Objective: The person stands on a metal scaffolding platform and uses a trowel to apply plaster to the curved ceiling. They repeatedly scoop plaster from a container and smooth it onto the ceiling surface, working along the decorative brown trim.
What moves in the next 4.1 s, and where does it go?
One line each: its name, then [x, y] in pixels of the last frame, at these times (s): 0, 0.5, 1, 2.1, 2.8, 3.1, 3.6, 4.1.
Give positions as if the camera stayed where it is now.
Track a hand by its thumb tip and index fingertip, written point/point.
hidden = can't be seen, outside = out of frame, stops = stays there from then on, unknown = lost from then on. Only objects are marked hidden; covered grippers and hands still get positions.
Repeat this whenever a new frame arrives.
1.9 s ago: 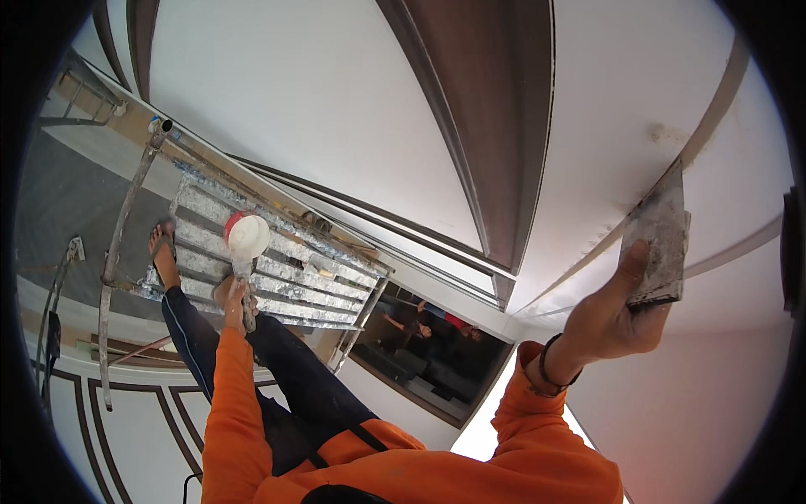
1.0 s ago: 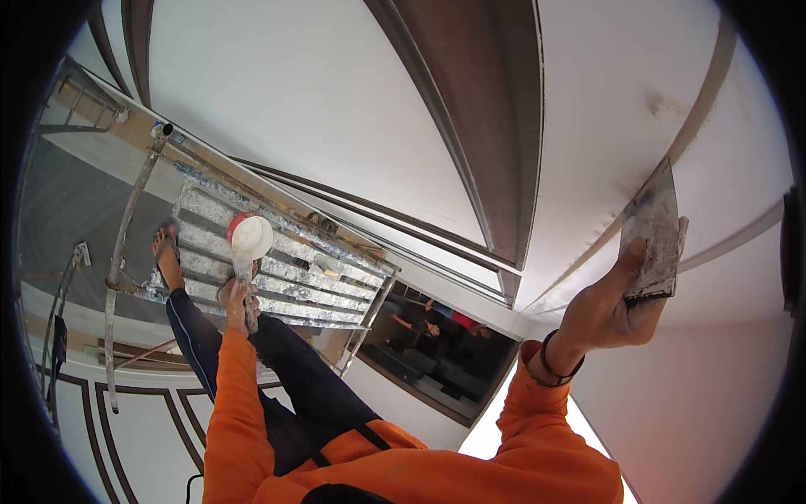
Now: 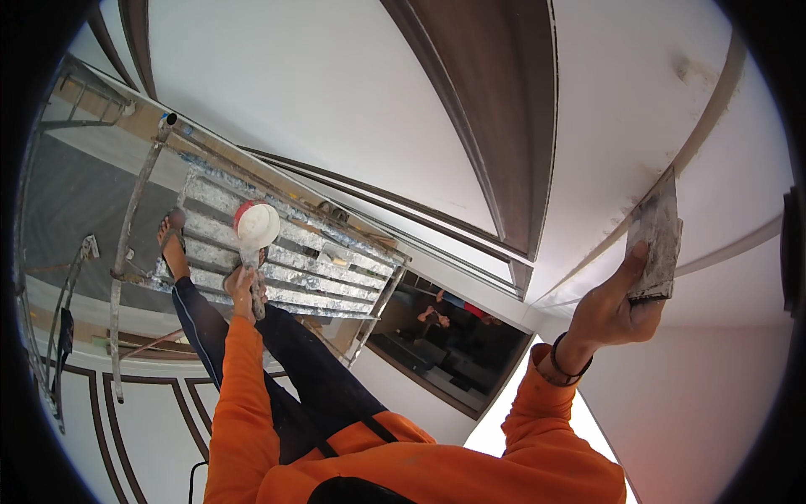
flat rectangular metal scraper blade: [655, 237] [645, 252] [630, 247] [620, 257] [578, 263] [574, 255] [589, 216] [623, 174]
right hand: [643, 245]/[657, 237] [636, 258]/[644, 250] [617, 255]/[639, 242] [611, 263]/[624, 254] [568, 259]/[590, 260] [563, 245]/[583, 248] [567, 200]/[605, 220] [608, 134]/[644, 174]

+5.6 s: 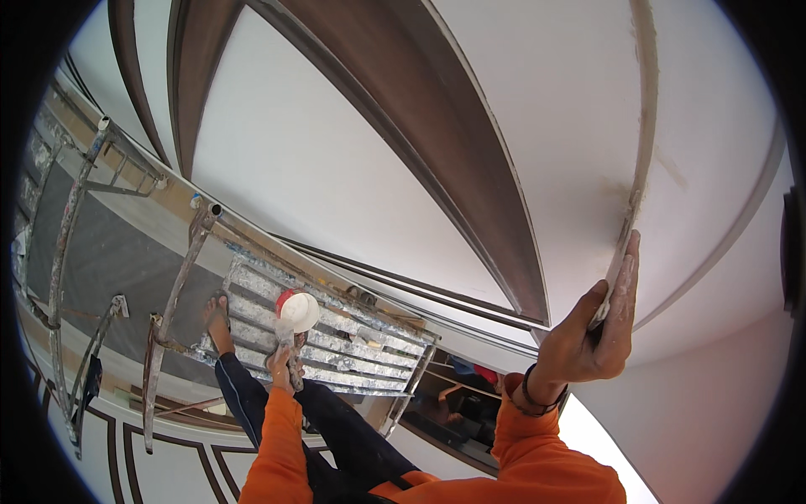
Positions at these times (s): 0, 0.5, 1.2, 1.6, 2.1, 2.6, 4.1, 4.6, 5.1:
flat rectangular metal scraper blade: [615, 271] [622, 271] [642, 250] [648, 252] [658, 261] [649, 221] [518, 366] [431, 362] [496, 294]
putty knife with handle: [288, 348] [290, 347] [290, 346] [290, 348] [296, 309] [306, 345] [367, 398] [339, 415] [317, 397]
left hand: [287, 347]/[291, 342] [288, 346]/[291, 340] [288, 346]/[291, 339] [289, 345]/[293, 341] [291, 317]/[302, 305] [304, 350]/[311, 337] [352, 413]/[396, 394] [328, 437]/[364, 410] [312, 426]/[349, 380]
right hand: [609, 283]/[634, 250] [615, 283]/[631, 256] [629, 268]/[647, 252] [637, 260]/[654, 239] [649, 266]/[663, 246] [640, 245]/[664, 207] [506, 390]/[521, 360] [424, 379]/[427, 370] [503, 322]/[525, 273]

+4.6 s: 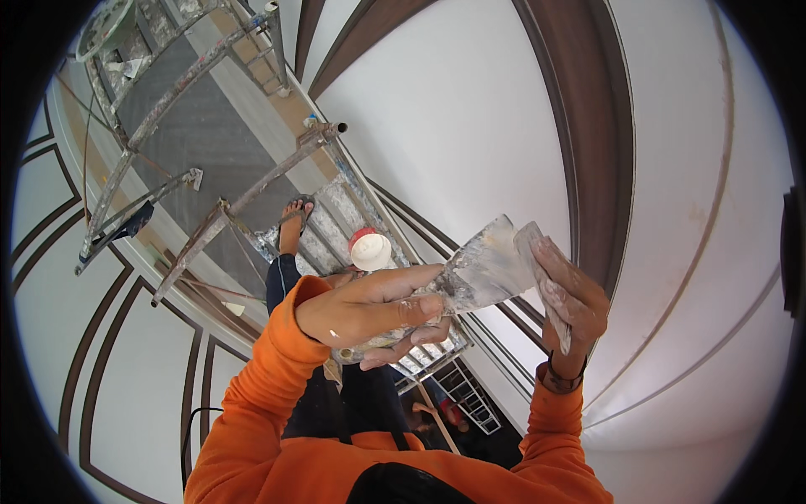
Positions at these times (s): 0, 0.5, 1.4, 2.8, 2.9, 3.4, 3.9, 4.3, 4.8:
flat rectangular metal scraper blade: [542, 280] [595, 261] [515, 275] [711, 276] [713, 265] [687, 271] [671, 237] [676, 236] [715, 264]
putty knife with handle: [451, 290] [445, 262] [454, 242] [363, 310] [352, 311] [355, 291] stops
left hand: [437, 301]/[468, 300] [432, 281]/[473, 265] [436, 270]/[468, 225] [364, 319]/[367, 301] [356, 315]/[357, 298] [360, 296]/[360, 285] [360, 288]/[363, 291] [356, 284]/[359, 276] [358, 287]/[362, 279]
right hand: [527, 295]/[538, 284] [596, 282]/[618, 258] [528, 293]/[535, 260] [695, 290]/[706, 285] [701, 283]/[717, 271] [682, 274]/[710, 233] [677, 233]/[691, 202] [673, 239]/[692, 198] [698, 292]/[719, 246]

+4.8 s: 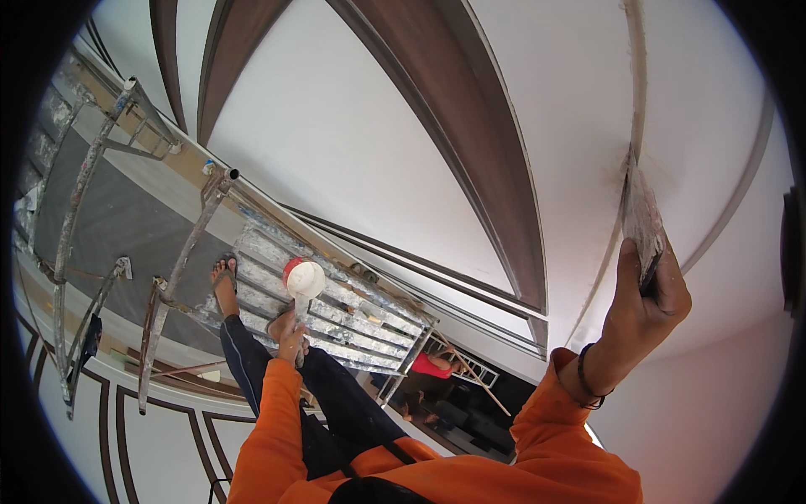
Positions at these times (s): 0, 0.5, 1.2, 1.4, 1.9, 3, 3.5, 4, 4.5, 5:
flat rectangular metal scraper blade: [642, 224] [643, 247] [539, 248] [537, 245] [528, 280] [476, 302] [469, 301] [466, 301] [460, 295] [427, 292]
putty knife with handle: [301, 324] [296, 322] [292, 325] [289, 315] [468, 233] [544, 232] [551, 208] [525, 261] [427, 274] [528, 108]
left hand: [303, 324]/[303, 314] [299, 322]/[301, 318] [293, 325]/[294, 322] [287, 316]/[293, 311] [450, 279]/[470, 220] [538, 266]/[543, 220] [550, 245]/[535, 194] [531, 293]/[529, 239] [420, 317]/[424, 255] [467, 146]/[548, 113]
right hand: [628, 255]/[644, 207] [629, 265]/[648, 246] [549, 271]/[573, 255] [547, 269]/[568, 244] [547, 299]/[564, 275] [492, 313]/[493, 294] [477, 313]/[486, 296] [468, 322]/[479, 306] [493, 306]/[482, 265] [457, 297]/[447, 265]

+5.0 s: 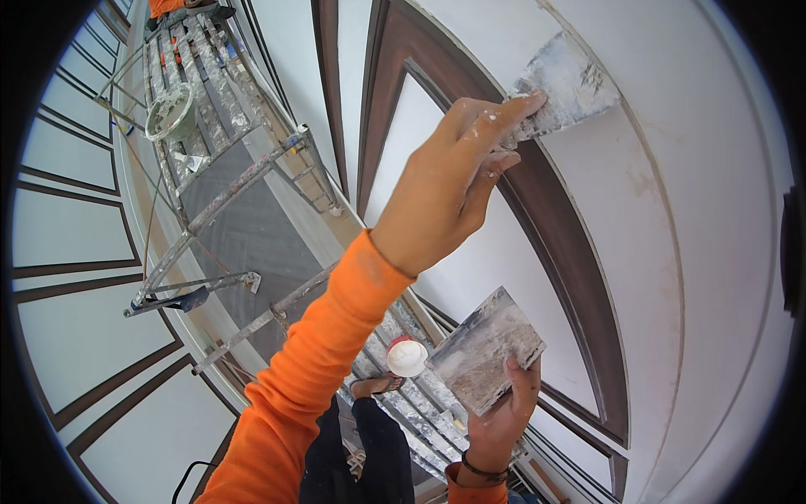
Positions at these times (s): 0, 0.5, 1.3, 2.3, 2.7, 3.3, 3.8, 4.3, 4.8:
flat rectangular metal scraper blade: [486, 350] [488, 356] [476, 354] [461, 355] [456, 352] [452, 358] [494, 350] [506, 378] [520, 376]
putty knife with handle: [529, 111] [541, 112] [553, 121] [562, 128] [555, 125] [524, 157] [536, 178] [574, 173] [543, 312]
left hand: [499, 160]/[535, 103] [527, 149]/[545, 99] [533, 166]/[564, 123] [541, 170]/[575, 133] [520, 165]/[562, 130] [509, 193]/[535, 150] [530, 218]/[542, 162] [582, 228]/[574, 173] [538, 304]/[561, 265]
right hand: [514, 362]/[518, 332] [513, 367]/[519, 339] [498, 364]/[506, 337] [484, 364]/[489, 341] [479, 361]/[484, 338] [475, 368]/[481, 343] [518, 364]/[527, 341] [521, 384]/[529, 362] [539, 388]/[541, 366]

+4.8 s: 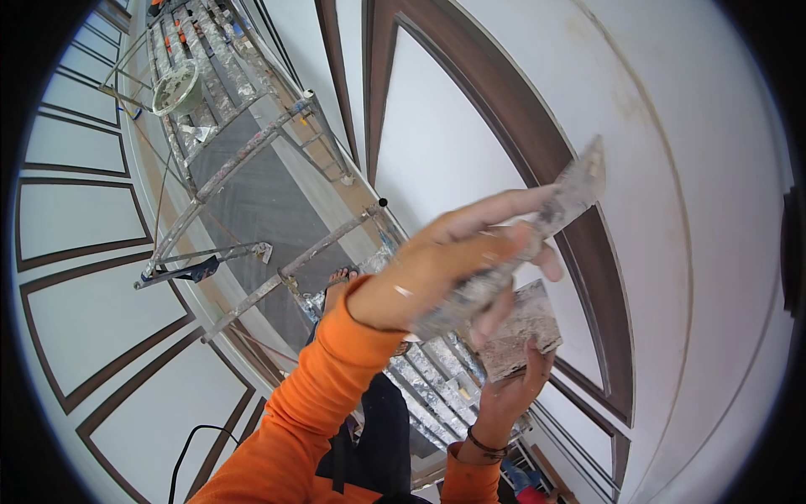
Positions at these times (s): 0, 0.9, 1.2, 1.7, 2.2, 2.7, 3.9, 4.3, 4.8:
flat rectangular metal scraper blade: [518, 331] [515, 318] [532, 331] [523, 343] [533, 341] [500, 338] [432, 341] [422, 337] [432, 343]
putty knife with handle: [529, 239] [462, 304] [470, 312] [479, 330] [485, 337] [417, 297] stops
left hand: [519, 225]/[549, 193] [447, 312]/[474, 290] [461, 312]/[482, 297] [473, 336]/[487, 315] [480, 346]/[491, 324] [414, 296]/[422, 310] [415, 303]/[412, 291] [413, 307]/[411, 300] [414, 307]/[413, 300]
right hand: [537, 346]/[540, 323] [509, 335]/[526, 314] [534, 347]/[550, 329] [525, 357]/[539, 338] [538, 348]/[550, 330] [512, 339]/[517, 326] [428, 347]/[432, 339] [412, 346]/[416, 336] [422, 352]/[427, 339]

